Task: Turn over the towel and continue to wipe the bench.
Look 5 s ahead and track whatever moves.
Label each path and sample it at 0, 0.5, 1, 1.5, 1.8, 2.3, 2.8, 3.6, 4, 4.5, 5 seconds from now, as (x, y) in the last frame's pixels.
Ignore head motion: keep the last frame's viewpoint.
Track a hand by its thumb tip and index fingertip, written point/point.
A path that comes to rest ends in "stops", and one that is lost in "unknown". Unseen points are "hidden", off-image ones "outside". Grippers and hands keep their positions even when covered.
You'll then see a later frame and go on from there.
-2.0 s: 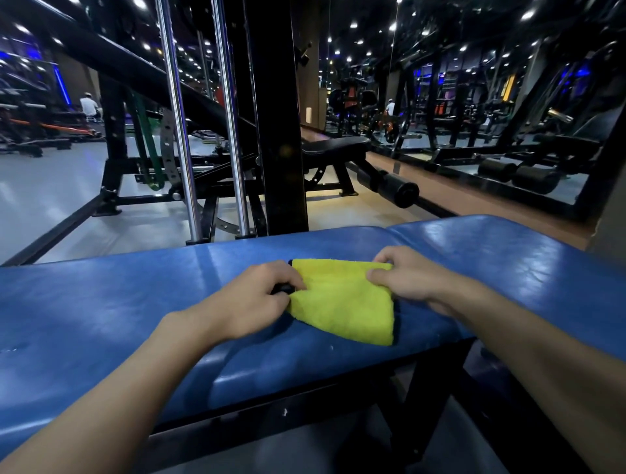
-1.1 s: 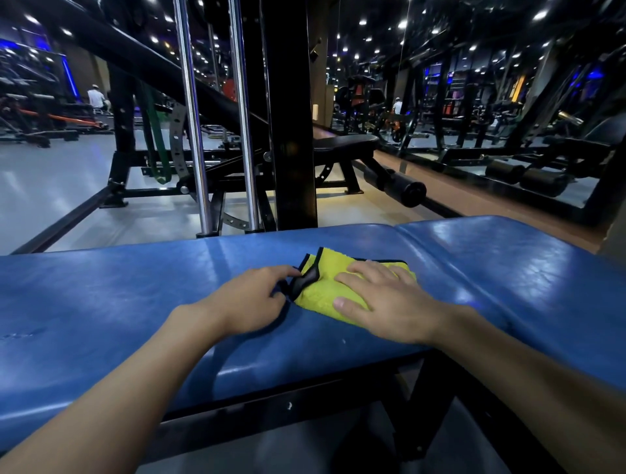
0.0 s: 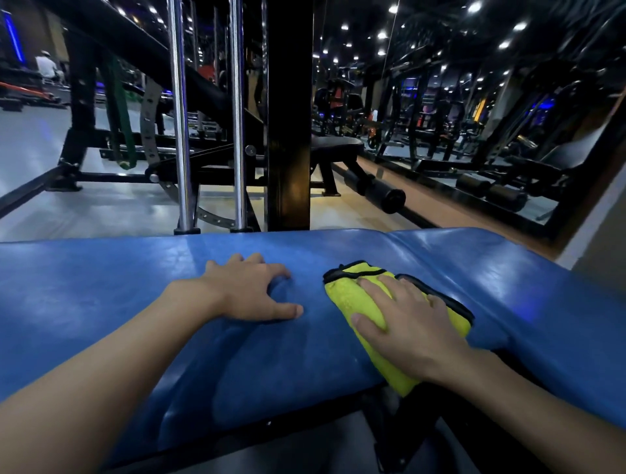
yellow towel with black trim: (393, 318) (362, 257) (357, 250) (397, 320) (387, 303) (339, 244) (346, 265) (352, 292) (320, 247) (327, 260) (360, 335)
left hand: (304, 309)/(292, 276) (306, 309)/(292, 283) (308, 305)/(291, 283) (309, 300)/(285, 267) (300, 312)/(281, 278) (299, 313)/(282, 278) (297, 313)/(280, 278) (269, 320)/(256, 280) (269, 325)/(257, 278) (270, 322)/(257, 277) (265, 325)/(250, 285)
right hand: (357, 315)/(358, 277) (333, 249)/(337, 231) (332, 242)/(335, 227) (359, 314)/(359, 278) (349, 296)/(350, 268) (309, 235)/(314, 221) (315, 257)/(317, 238) (313, 285)/(315, 258) (289, 237)/(295, 222) (297, 252)/(300, 234) (324, 338)/(318, 289)

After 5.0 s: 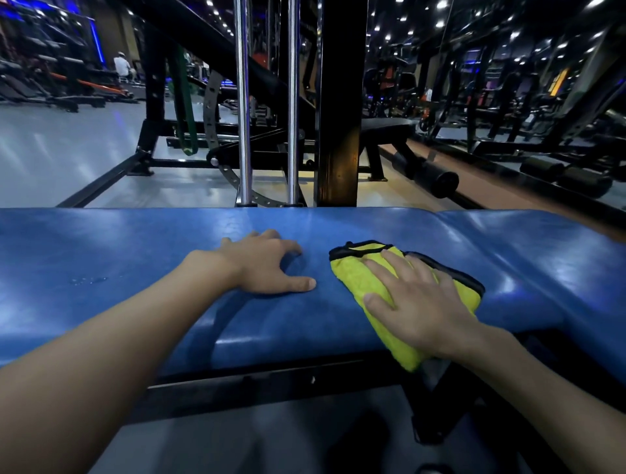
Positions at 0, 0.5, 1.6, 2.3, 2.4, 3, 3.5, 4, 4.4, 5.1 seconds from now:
yellow towel with black trim: (402, 296) (372, 240) (397, 292) (347, 219) (346, 218) (363, 266) (363, 281) (362, 285) (342, 253) (334, 236)
left hand: (316, 282)/(302, 249) (317, 287)/(303, 254) (313, 269)/(293, 247) (305, 280)/(292, 256) (305, 278)/(291, 256) (305, 246)/(293, 231) (410, 274)/(381, 249) (410, 292)/(375, 256) (376, 253)/(359, 231) (361, 239)/(350, 225)
right hand: (368, 293)/(363, 255) (340, 232)/(342, 214) (358, 290)/(358, 256) (316, 210)/(322, 198) (316, 206)/(322, 196) (323, 262)/(327, 238) (424, 266)/(416, 271) (408, 238)/(410, 265) (405, 248)/(394, 239) (403, 249)/(393, 239)

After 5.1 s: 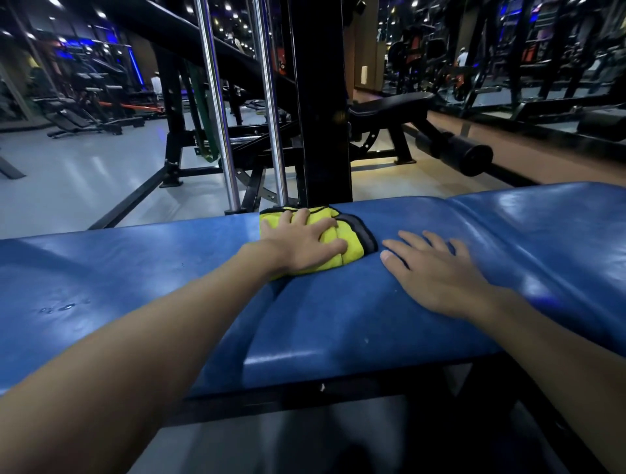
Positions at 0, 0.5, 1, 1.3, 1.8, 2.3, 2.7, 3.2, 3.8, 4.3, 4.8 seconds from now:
yellow towel with black trim: (315, 239) (299, 320) (299, 253) (301, 226) (293, 263) (267, 329) (279, 250) (283, 229) (253, 317) (264, 269) (273, 227)
left hand: (343, 242)/(336, 225) (342, 316)/(327, 272) (333, 247)/(322, 225) (335, 216)/(319, 204) (323, 261)/(318, 238) (304, 330)/(301, 281) (307, 243)/(301, 223) (307, 221)/(303, 206) (280, 320)/(287, 278) (291, 264)/(289, 240) (299, 215)/(293, 203)
right hand: (387, 251)/(383, 238) (377, 232)/(383, 259) (369, 257)/(366, 238) (368, 258)/(366, 237) (366, 257)/(367, 240) (331, 265)/(333, 247) (339, 259)/(332, 246) (338, 257)/(333, 245) (336, 256)/(336, 247) (329, 258)/(329, 244) (325, 265)/(327, 242)

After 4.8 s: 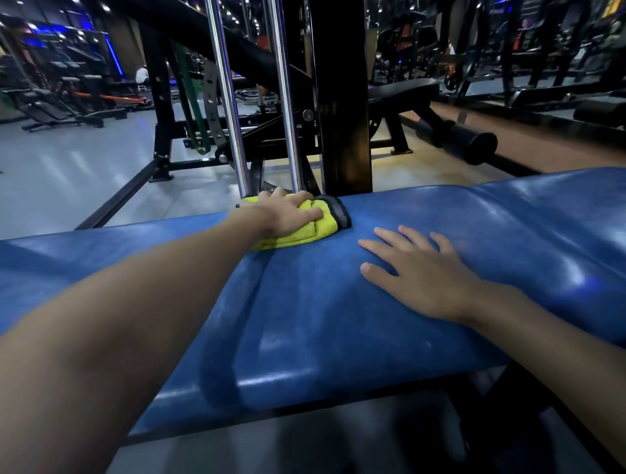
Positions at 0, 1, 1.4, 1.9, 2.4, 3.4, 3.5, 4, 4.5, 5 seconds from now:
yellow towel with black trim: (294, 221) (259, 333) (272, 245) (277, 224) (247, 303) (277, 221) (277, 222) (233, 319) (231, 315) (258, 228)
left hand: (325, 208)/(312, 195) (315, 329)/(294, 273) (304, 240)/(296, 216) (306, 220)/(299, 201) (286, 312)/(290, 268) (303, 212)/(298, 196) (302, 215)/(298, 198) (272, 325)/(274, 279) (267, 311)/(266, 268) (283, 220)/(277, 204)
right hand: (365, 262)/(359, 237) (341, 265)/(340, 242) (343, 266)/(339, 242) (341, 264)/(340, 240) (341, 260)/(350, 242) (332, 270)/(335, 245) (332, 270)/(334, 246) (331, 273)/(334, 249) (312, 273)/(314, 251) (313, 272)/(312, 248)

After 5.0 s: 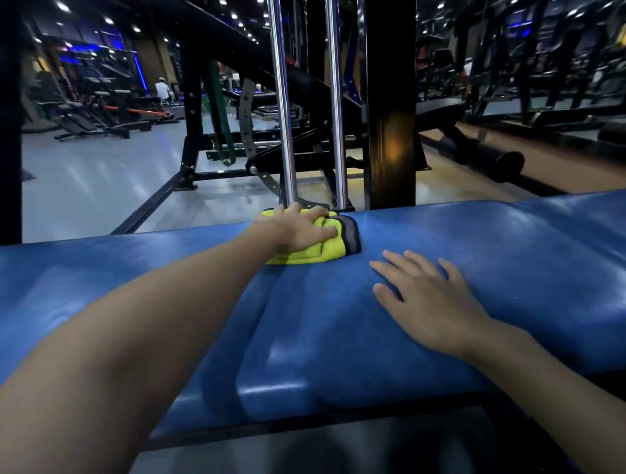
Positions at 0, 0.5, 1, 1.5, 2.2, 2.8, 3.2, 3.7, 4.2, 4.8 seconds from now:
yellow towel with black trim: (310, 236) (307, 268) (289, 350) (299, 270) (300, 249) (262, 353) (283, 267) (289, 235) (264, 318) (261, 310)
left hand: (338, 229)/(326, 213) (335, 264)/(330, 240) (338, 344)/(325, 285) (330, 262)/(317, 233) (325, 244)/(316, 222) (320, 351)/(302, 287) (314, 259)/(303, 234) (315, 227)/(304, 213) (303, 318)/(298, 278) (293, 301)/(283, 264)
right hand: (378, 278)/(370, 256) (379, 278)/(370, 255) (376, 280)/(375, 262) (368, 276)/(363, 252) (367, 277)/(363, 253) (347, 277)/(343, 263) (351, 277)/(349, 254) (352, 278)/(348, 253) (351, 279)/(350, 256) (323, 273)/(314, 262)

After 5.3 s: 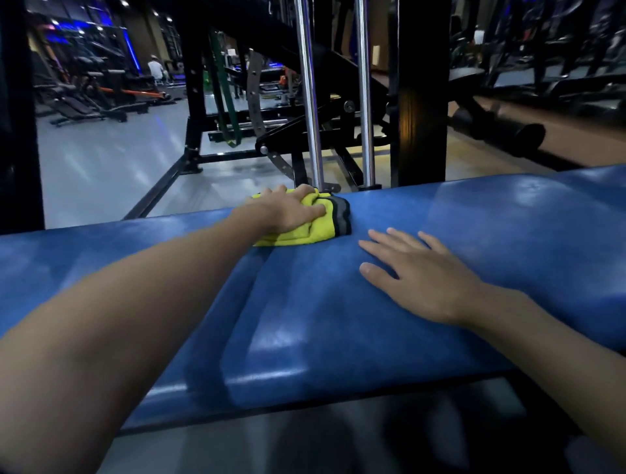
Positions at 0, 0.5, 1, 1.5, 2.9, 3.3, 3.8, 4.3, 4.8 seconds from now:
yellow towel with black trim: (298, 218) (295, 243) (276, 336) (290, 259) (263, 339) (277, 284) (285, 215) (256, 289) (245, 321)
left hand: (324, 207)/(311, 190) (320, 237)/(313, 214) (314, 325)/(304, 266) (320, 252)/(308, 221) (301, 331)/(293, 270) (307, 278)/(299, 239) (306, 203)/(293, 188) (283, 289)/(281, 247) (275, 317)/(269, 264)
right hand: (363, 262)/(357, 237) (363, 264)/(359, 237) (363, 263)/(361, 237) (364, 261)/(360, 235) (356, 258)/(357, 236) (346, 267)/(347, 240) (346, 266)/(344, 239) (345, 269)/(348, 242) (316, 270)/(314, 255)

